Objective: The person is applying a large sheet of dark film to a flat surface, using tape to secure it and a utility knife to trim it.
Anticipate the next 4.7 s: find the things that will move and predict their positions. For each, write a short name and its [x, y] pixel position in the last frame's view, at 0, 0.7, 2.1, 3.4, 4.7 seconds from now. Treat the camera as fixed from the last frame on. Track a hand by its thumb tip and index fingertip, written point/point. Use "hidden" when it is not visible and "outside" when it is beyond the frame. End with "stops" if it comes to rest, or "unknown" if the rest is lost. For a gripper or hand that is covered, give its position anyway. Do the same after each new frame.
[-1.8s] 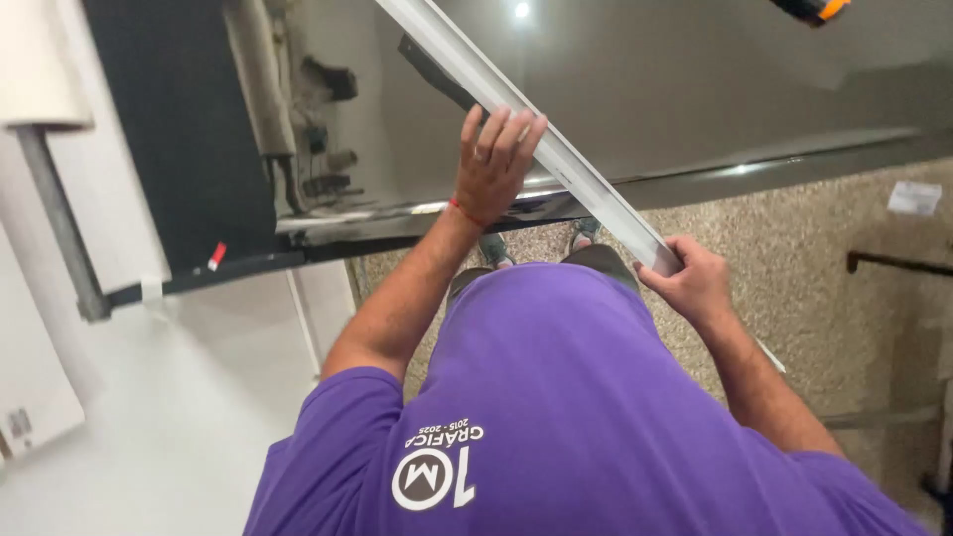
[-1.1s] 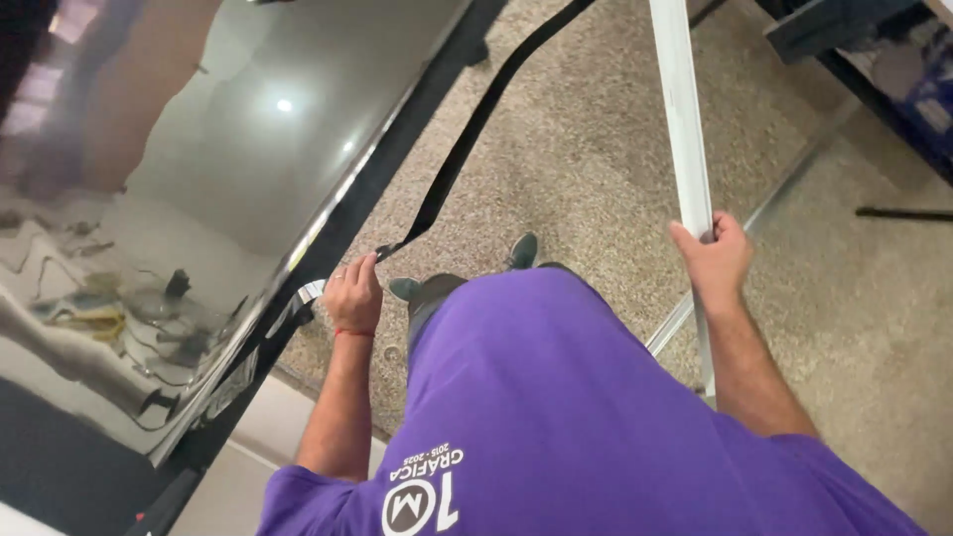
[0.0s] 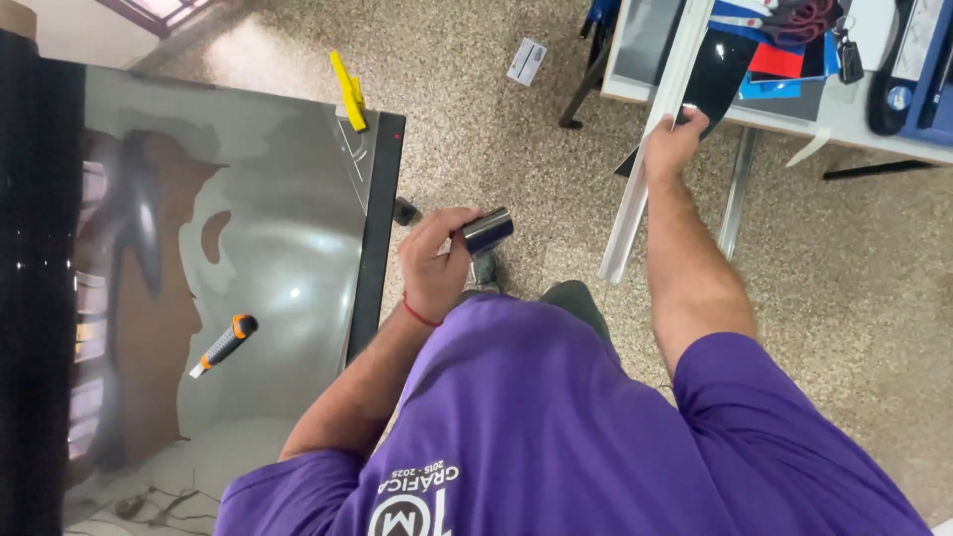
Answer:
long white metal ruler: [672, 86] outside stops
strip of dark film: [485, 231] [567, 206] outside outside outside
left hand: [457, 226]/[480, 215] [529, 200]/[537, 191] outside outside outside
right hand: [670, 111]/[689, 107] [561, 214]/[569, 197] outside outside outside

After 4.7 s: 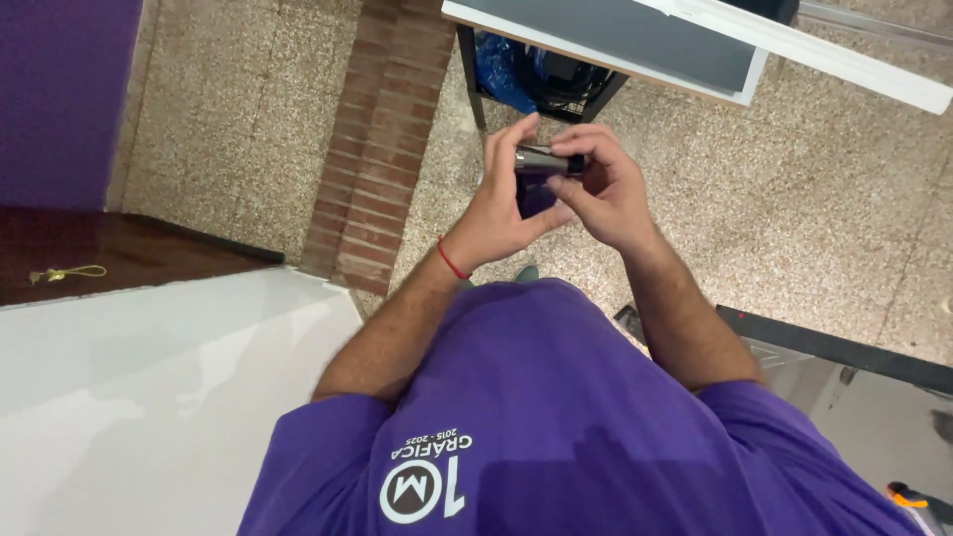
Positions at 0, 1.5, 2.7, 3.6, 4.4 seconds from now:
strip of dark film: [545, 168] [466, 171] [460, 187] [616, 129] [673, 22]
white printed paper sheet: hidden [495, 178] [491, 119] [756, 34] outside
left hand: [574, 214]/[534, 120] [471, 164]/[470, 154] [474, 160]/[473, 147] [652, 94]/[637, 105] outside/[685, 0]
right hand: [549, 179]/[557, 148] [502, 197]/[520, 174] [507, 161]/[519, 168] [744, 91]/[746, 88] [841, 105]/[805, 141]

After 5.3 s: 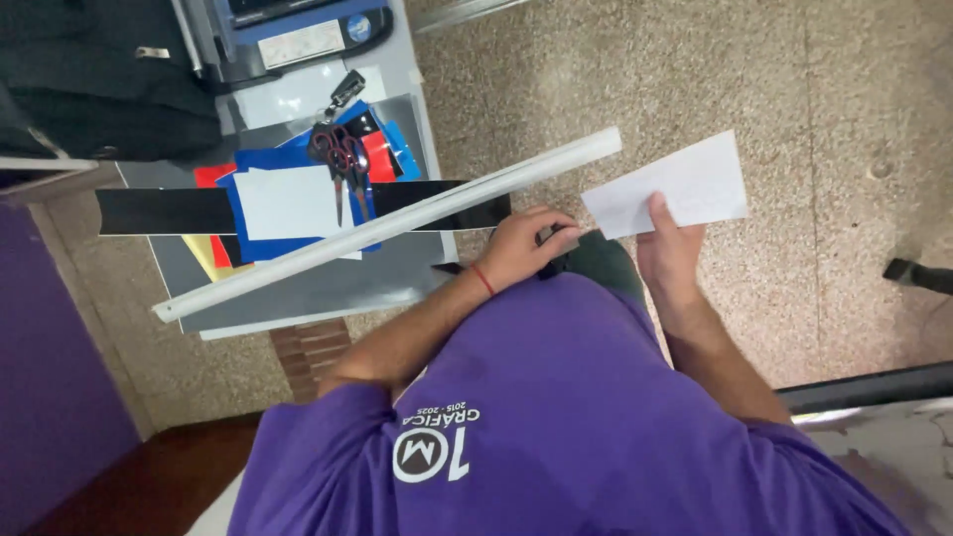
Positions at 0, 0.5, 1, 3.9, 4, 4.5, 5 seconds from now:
strip of dark film: [552, 256] [845, 198] outside outside outside outside outside
white printed paper sheet: [666, 188] [932, 215] outside outside outside outside outside
left hand: [575, 225]/[577, 223] [903, 174]/[896, 179] outside outside outside outside outside
right hand: [656, 193]/[680, 172] [893, 227]/[902, 222] outside unknown

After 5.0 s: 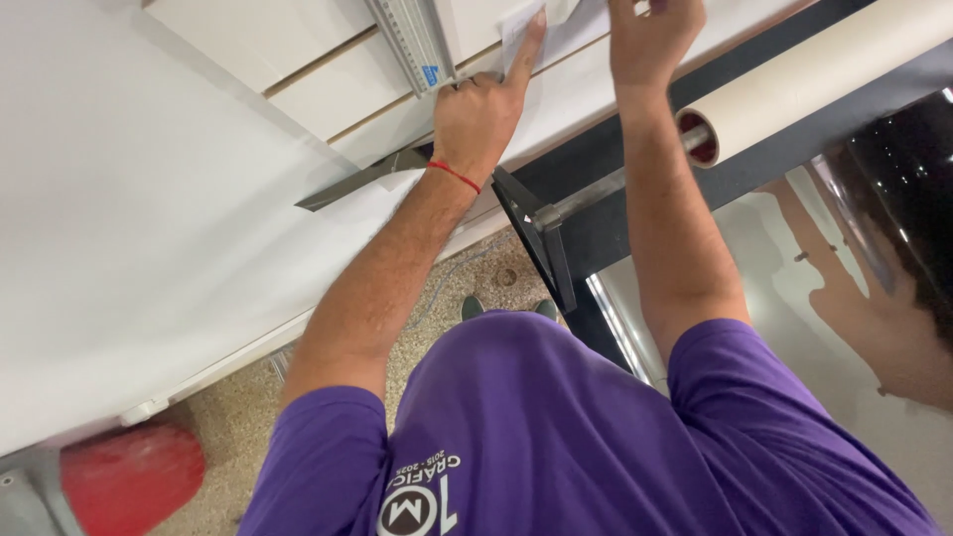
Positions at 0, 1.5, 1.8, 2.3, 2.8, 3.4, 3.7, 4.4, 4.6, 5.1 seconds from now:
strip of dark film: [372, 173] [376, 177] [559, 255] [532, 336] [477, 403] outside outside outside outside outside
white printed paper sheet: [551, 30] [559, 43] [555, 60] hidden hidden hidden hidden hidden hidden hidden
left hand: [477, 76]/[535, 27] [511, 88]/[536, 37] [564, 220]/[568, 224] [512, 357]/[527, 327] [476, 445]/[436, 396] outside outside outside outside outside
right hand: outside [621, 2]/[638, 38] [590, 211]/[518, 185] [577, 293]/[517, 273] [463, 409]/[449, 373] outside outside outside outside [137, 518]/[148, 505]

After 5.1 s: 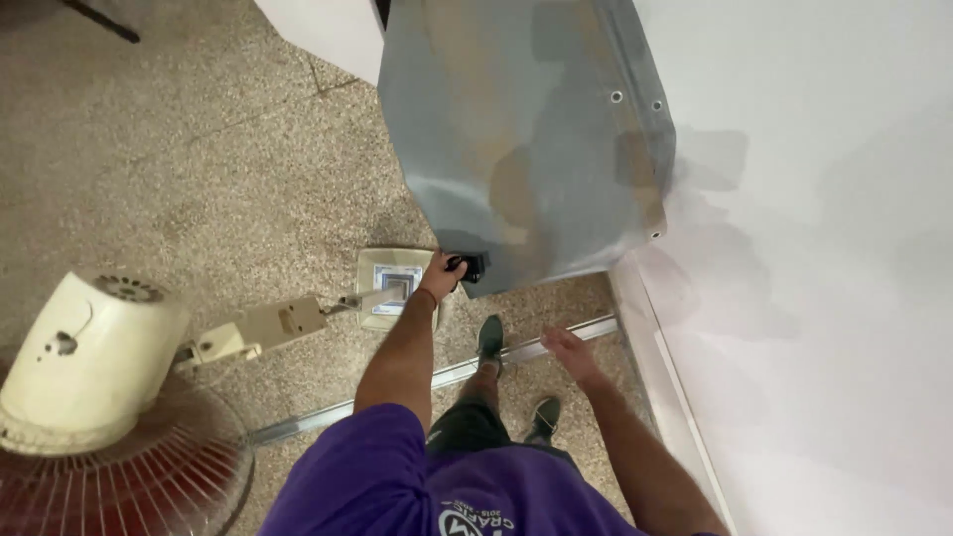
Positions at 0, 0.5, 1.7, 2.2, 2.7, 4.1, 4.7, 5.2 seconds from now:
strip of dark film: [468, 268] [460, 242] hidden hidden hidden hidden hidden hidden
left hand: [469, 256]/[460, 249] [455, 237]/[457, 235] [469, 370]/[444, 355] outside outside outside outside outside
right hand: [541, 338]/[543, 327] [532, 275]/[514, 274] [497, 354]/[508, 344] [488, 522]/[468, 471] outside outside outside outside

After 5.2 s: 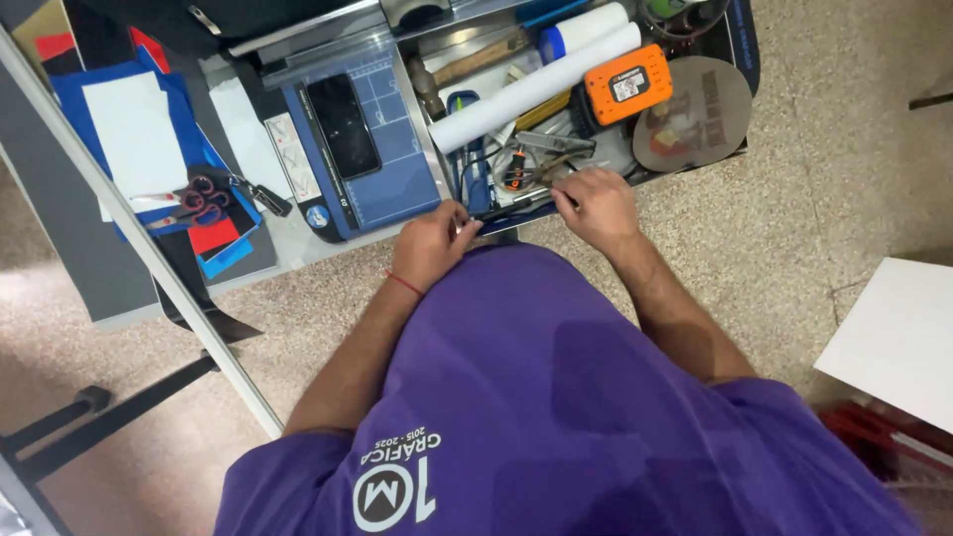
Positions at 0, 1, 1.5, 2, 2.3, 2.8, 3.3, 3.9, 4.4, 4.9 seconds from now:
orange ballpoint pen: hidden [579, 167] [699, 137] [527, 204] [413, 336] [275, 532] outside outside outside outside
left hand: [477, 228]/[459, 222] [473, 209]/[463, 196] [505, 208]/[501, 194] [491, 275]/[493, 262] [400, 399]/[402, 389] outside outside outside outside outside
right hand: [552, 192]/[555, 190] [594, 177]/[591, 166] [754, 104]/[738, 99] [529, 204]/[521, 183] [400, 361]/[402, 360] [301, 525]/[297, 510] outside outside outside outside

